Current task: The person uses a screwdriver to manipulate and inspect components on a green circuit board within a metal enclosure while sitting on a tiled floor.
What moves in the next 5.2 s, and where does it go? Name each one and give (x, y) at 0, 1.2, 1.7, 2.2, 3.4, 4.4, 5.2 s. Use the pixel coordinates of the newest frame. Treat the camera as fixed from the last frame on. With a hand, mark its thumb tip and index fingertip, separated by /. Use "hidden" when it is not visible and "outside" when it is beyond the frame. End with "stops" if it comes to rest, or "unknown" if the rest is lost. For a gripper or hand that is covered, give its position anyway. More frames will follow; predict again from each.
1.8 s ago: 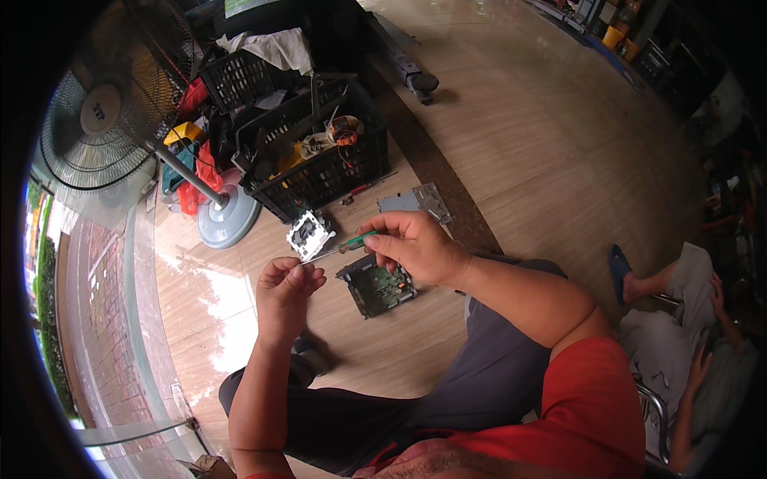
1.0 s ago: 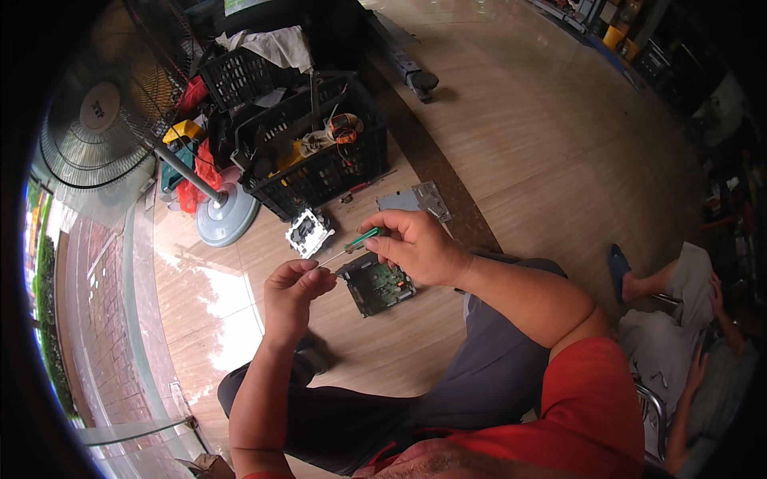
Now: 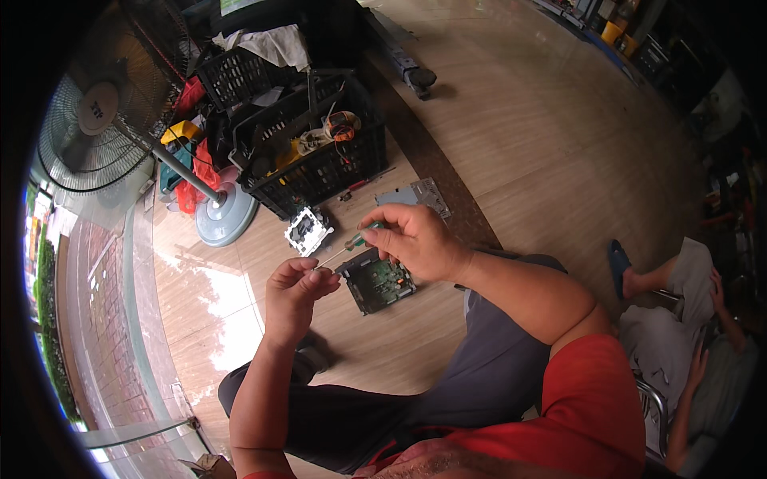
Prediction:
left hand: (315, 272)/(315, 263) (302, 267)/(306, 264) (302, 267)/(302, 261) (301, 265)/(307, 264) (309, 266)/(314, 266) stops
right hand: (365, 233)/(362, 232) (365, 243)/(359, 235) stops

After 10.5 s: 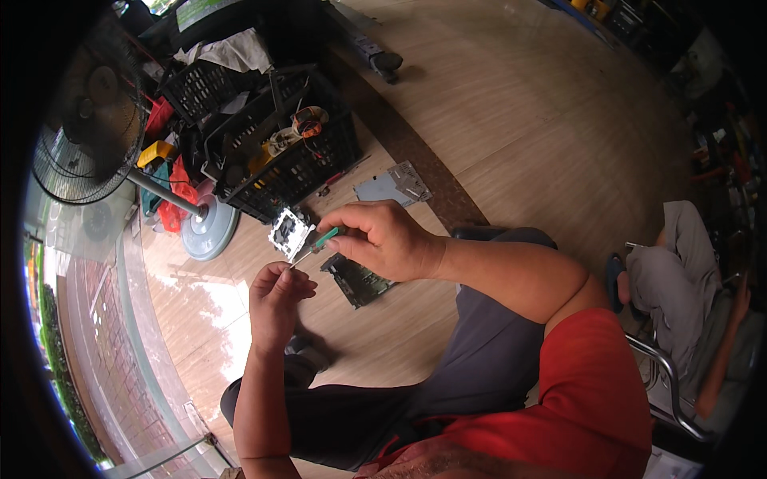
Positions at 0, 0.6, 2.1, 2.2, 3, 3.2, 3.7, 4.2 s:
right hand: (336, 243)/(328, 232) (332, 243)/(325, 228) (339, 235)/(324, 218) (339, 234)/(325, 217) (349, 231)/(337, 211) stops

